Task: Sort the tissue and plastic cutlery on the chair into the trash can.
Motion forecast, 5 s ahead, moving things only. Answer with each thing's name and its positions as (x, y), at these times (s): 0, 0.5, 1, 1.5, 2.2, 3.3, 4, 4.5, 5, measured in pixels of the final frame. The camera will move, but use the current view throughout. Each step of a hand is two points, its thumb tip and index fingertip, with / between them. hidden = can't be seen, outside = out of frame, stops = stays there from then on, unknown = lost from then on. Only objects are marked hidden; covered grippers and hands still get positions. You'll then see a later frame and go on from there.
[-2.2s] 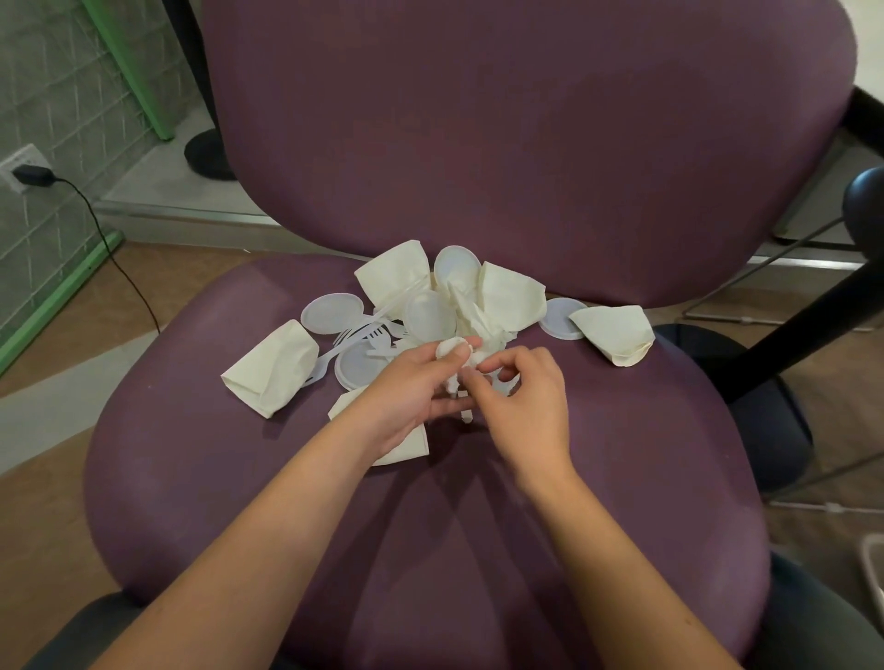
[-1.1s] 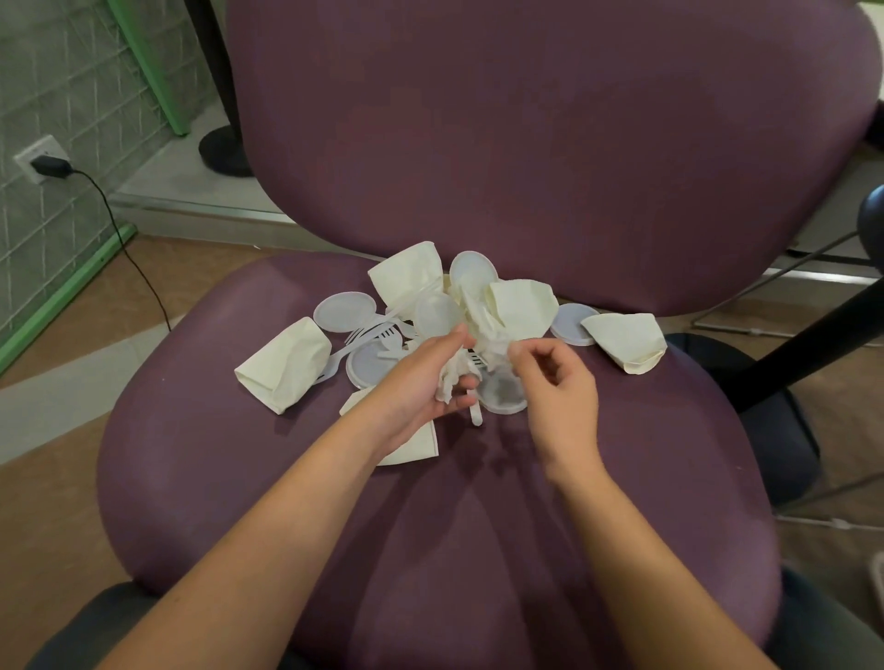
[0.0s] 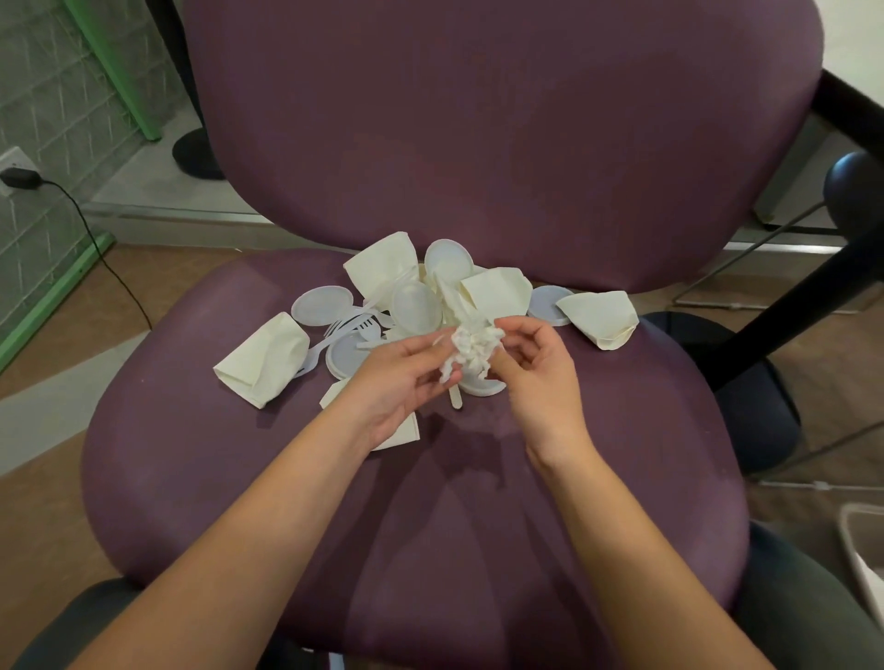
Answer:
crumpled white tissue wad: (474, 347) (489, 360) (766, 432) outside hidden hidden hidden hidden hidden
flattened white paper cup: (380, 419) (380, 419) (380, 419) (380, 419) (380, 419) (389, 405) (401, 424) (731, 449) outside
round translucent plastic lid: (482, 381) (482, 381) (482, 381) (482, 381) (482, 381) (482, 381) (512, 387) (812, 448) outside
left hand: (455, 345)/(469, 337) (501, 349)/(493, 329) (775, 414)/(762, 415) outside outside (399, 428)/(369, 369) (421, 456)/(377, 373) (677, 458)/(664, 395) outside
right hand: (487, 351)/(494, 327) (513, 367)/(506, 343) (772, 432)/(780, 408) outside outside/(878, 508) (510, 404)/(501, 389) (521, 404)/(537, 369) (797, 459)/(819, 450) outside

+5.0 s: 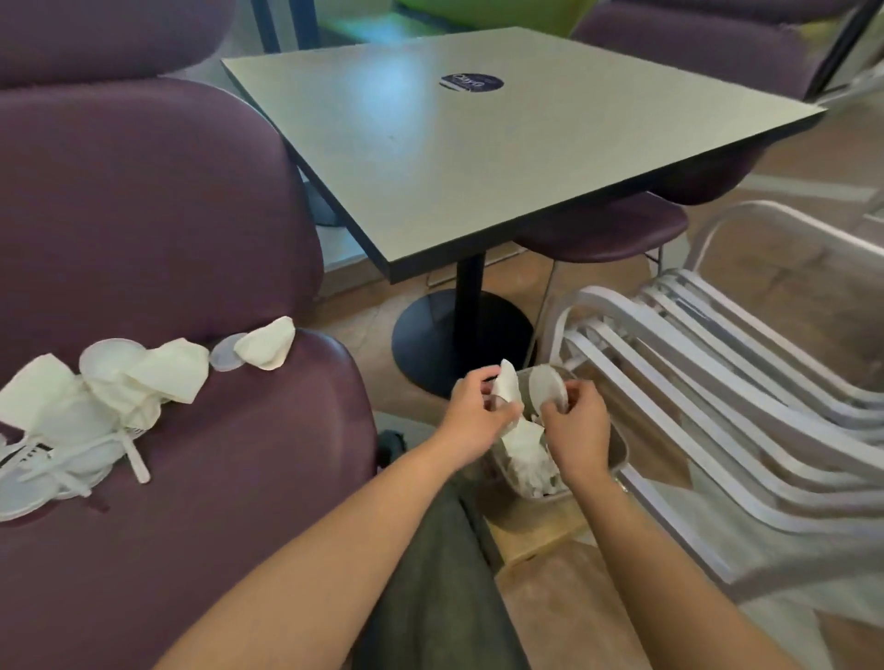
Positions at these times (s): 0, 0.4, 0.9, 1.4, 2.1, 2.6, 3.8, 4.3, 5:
flattened white paper cup: (507, 388) (521, 447) (521, 447) hidden hidden hidden hidden hidden hidden
small crushed white paper cup: (267, 344) (267, 344) (267, 344) (267, 344) (259, 342) (282, 376) (530, 425) (532, 409) hidden
creased white paper cup: (131, 401) (131, 401) (131, 401) (131, 400) (132, 399) (124, 419) (513, 400) hidden hidden
left hand: (519, 402)/(497, 364) (510, 397)/(485, 380) (304, 388)/(312, 374) (161, 399)/(137, 384) (154, 389)/(117, 390) (139, 431)/(76, 401) (512, 415)/(488, 385) (471, 391)/(461, 367) (200, 427)/(203, 407)
right hand: (552, 399)/(558, 389) (522, 439)/(529, 414) (342, 396)/(340, 383) (260, 383)/(253, 369) (266, 362)/(271, 346) (288, 397)/(287, 384) (529, 408)/(534, 407) (526, 413)/(537, 391) (267, 419)/(265, 403)

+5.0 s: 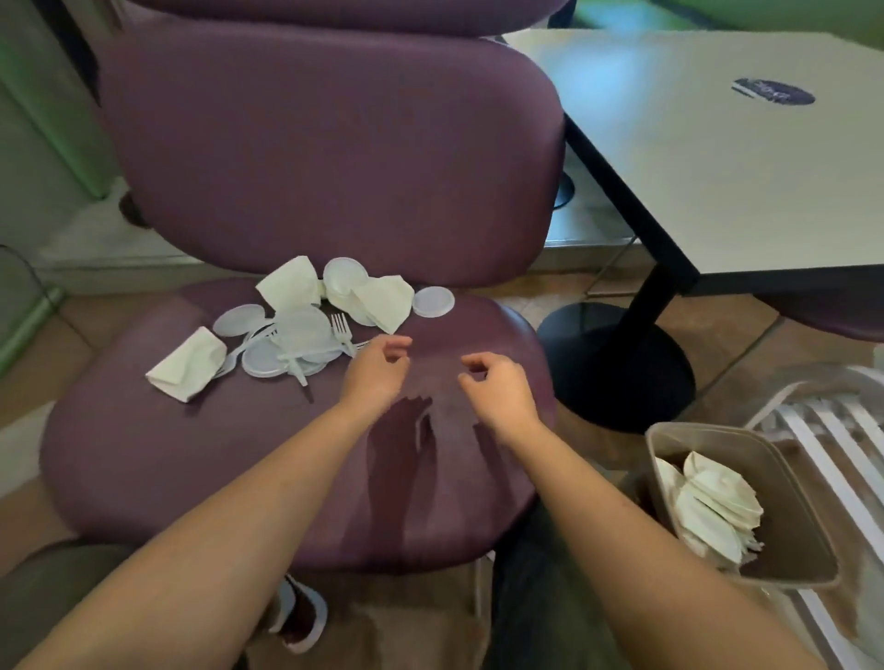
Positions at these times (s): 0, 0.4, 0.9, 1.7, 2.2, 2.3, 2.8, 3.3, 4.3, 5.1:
white plastic fork: (345, 337) (345, 337) (353, 342) (615, 374) (754, 477) (742, 510) hidden hidden hidden hidden
white plastic fork: (331, 348) (331, 348) (340, 358) (569, 358) (700, 464) (706, 471) hidden hidden hidden hidden
flattened white paper cup: (383, 301) (383, 301) (383, 301) (383, 301) (383, 301) (383, 301) (383, 301) (383, 301) (390, 293) (511, 329)
round translucent plastic lid: (432, 301) (432, 301) (432, 301) (432, 301) (432, 301) (432, 301) (432, 301) (432, 301) (429, 302) (565, 361)
left hand: (407, 361)/(412, 344) (331, 361)/(327, 341) (335, 361)/(321, 354) (555, 371)/(572, 378) (711, 481)/(702, 471) (737, 493)/(711, 480) (632, 382)/(631, 376) (452, 313)/(458, 304) (399, 321)/(380, 262) (495, 334)/(486, 300)
right hand: (464, 375)/(461, 359) (377, 378)/(382, 374) (377, 371)/(374, 380) (607, 409)/(609, 409) (737, 505)/(739, 507) (738, 507)/(746, 510) (647, 418)/(646, 404) (503, 337)/(501, 328) (422, 307)/(455, 292) (575, 366)/(586, 350)

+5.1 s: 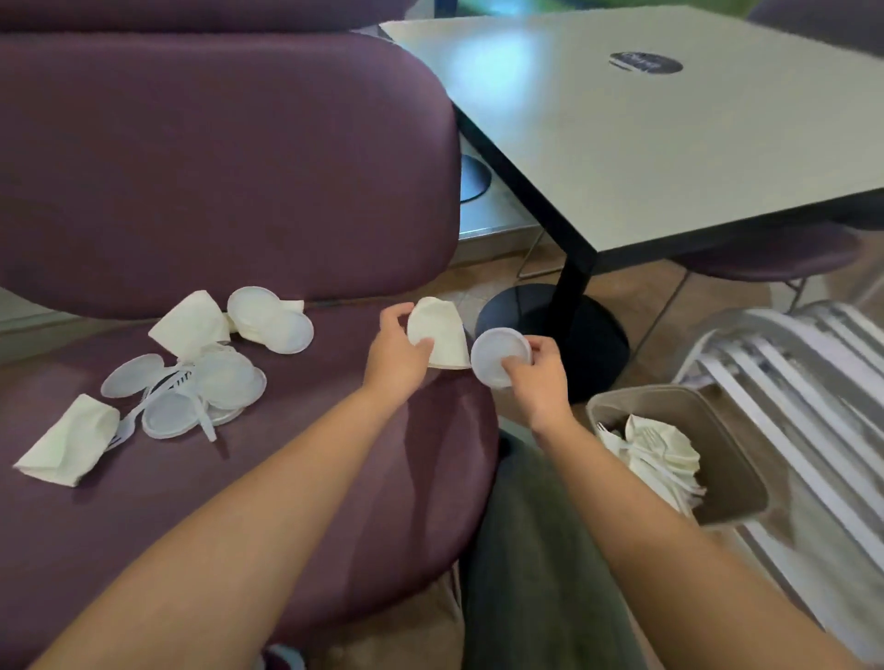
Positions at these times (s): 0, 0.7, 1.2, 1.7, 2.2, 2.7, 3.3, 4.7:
flattened white paper cup: (439, 333) (656, 429) (640, 449) (640, 449) hidden hidden hidden hidden
round translucent plastic lid: (500, 356) (714, 448) hidden hidden hidden hidden hidden hidden
white plastic fork: (197, 407) (197, 407) (197, 407) (197, 407) (200, 407) (203, 407) (185, 403) (664, 414)
round translucent plastic lid: (224, 377) (224, 377) (224, 377) (224, 377) (224, 377) (224, 377) (242, 385) (699, 434)
left hand: (425, 341)/(410, 307) (643, 431)/(625, 396) (607, 398)/(593, 371) (414, 360)/(415, 342) (218, 406)/(220, 385) (217, 407)/(180, 415) (203, 427)/(191, 417) (663, 444)/(650, 421)
right hand: (510, 360)/(518, 341) (735, 453)/(744, 439) (644, 431)/(653, 410) (465, 388)/(467, 362) (289, 410)/(290, 387) (230, 377)/(261, 357) (246, 390)/(265, 382) (716, 434)/(722, 434)

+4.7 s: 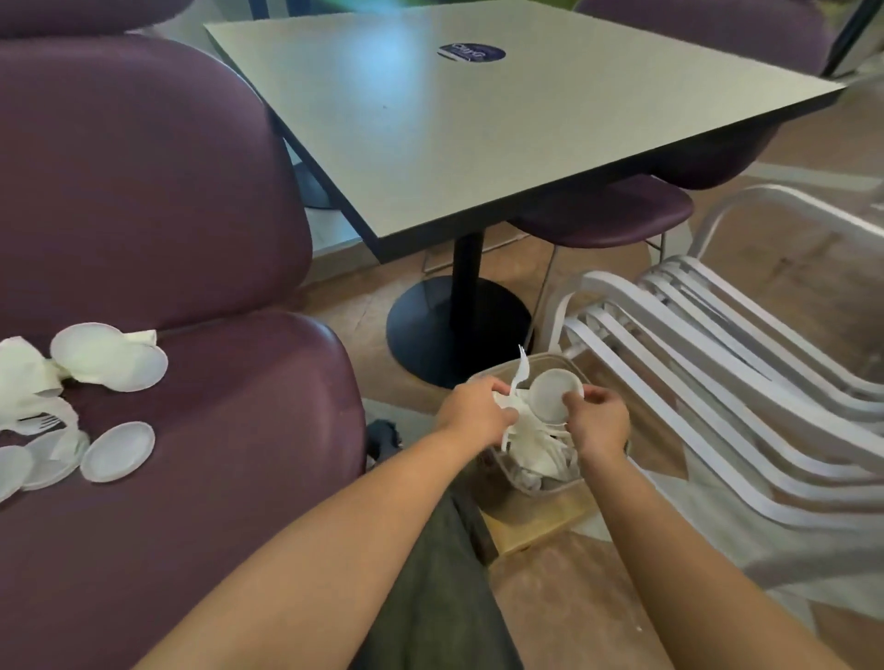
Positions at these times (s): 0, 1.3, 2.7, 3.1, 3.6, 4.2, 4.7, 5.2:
white plastic fork: (517, 383) (502, 426) (502, 426) hidden hidden hidden hidden hidden
round translucent plastic lid: (8, 471) (8, 471) (191, 397) (413, 381) (505, 408) hidden hidden hidden
round translucent plastic lid: (117, 452) (117, 452) (294, 394) (464, 372) (554, 403) (540, 398) stops
left hand: (522, 411)/(511, 391) (113, 459)/(127, 439) (151, 400)/(147, 365) (402, 384)/(399, 350) (513, 396)/(495, 376) (259, 374)/(267, 360) (75, 461)/(77, 444) (84, 455)/(1, 438)
right hand: (569, 392)/(576, 391) (170, 447)/(172, 435) (298, 394)/(299, 362) (471, 373)/(474, 369) (542, 419)/(541, 401) (317, 378)/(312, 368) (178, 410)/(172, 397) (123, 373)/(149, 344)

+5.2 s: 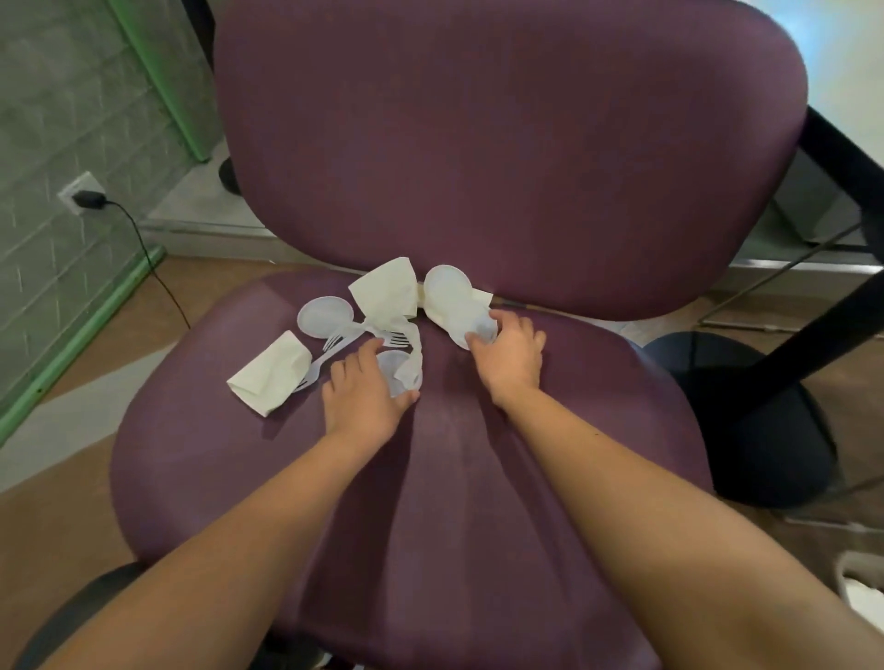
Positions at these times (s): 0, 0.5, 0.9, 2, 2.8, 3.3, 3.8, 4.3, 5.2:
round translucent plastic lid: (395, 372) (383, 382) (469, 374) outside hidden hidden hidden hidden hidden
round translucent plastic lid: (472, 326) (467, 326) (548, 353) outside hidden hidden hidden hidden hidden
twisted white tissue strip: (410, 351) (410, 351) (410, 351) (410, 351) (410, 351) (410, 351) (407, 338) (428, 350) (344, 377)
left hand: (418, 389)/(372, 341) (396, 396)/(374, 356) (464, 378)/(476, 331) outside (538, 377)/(551, 364) (386, 365)/(398, 346) (372, 364)/(393, 323) (411, 353)/(424, 356) (336, 361)/(355, 351)
right hand: (471, 331)/(494, 311) (477, 340)/(484, 337) (555, 381)/(561, 389) outside (606, 423)/(592, 398) (434, 375)/(437, 358) (420, 359)/(421, 355) (452, 355)/(452, 348) (397, 362)/(387, 342)

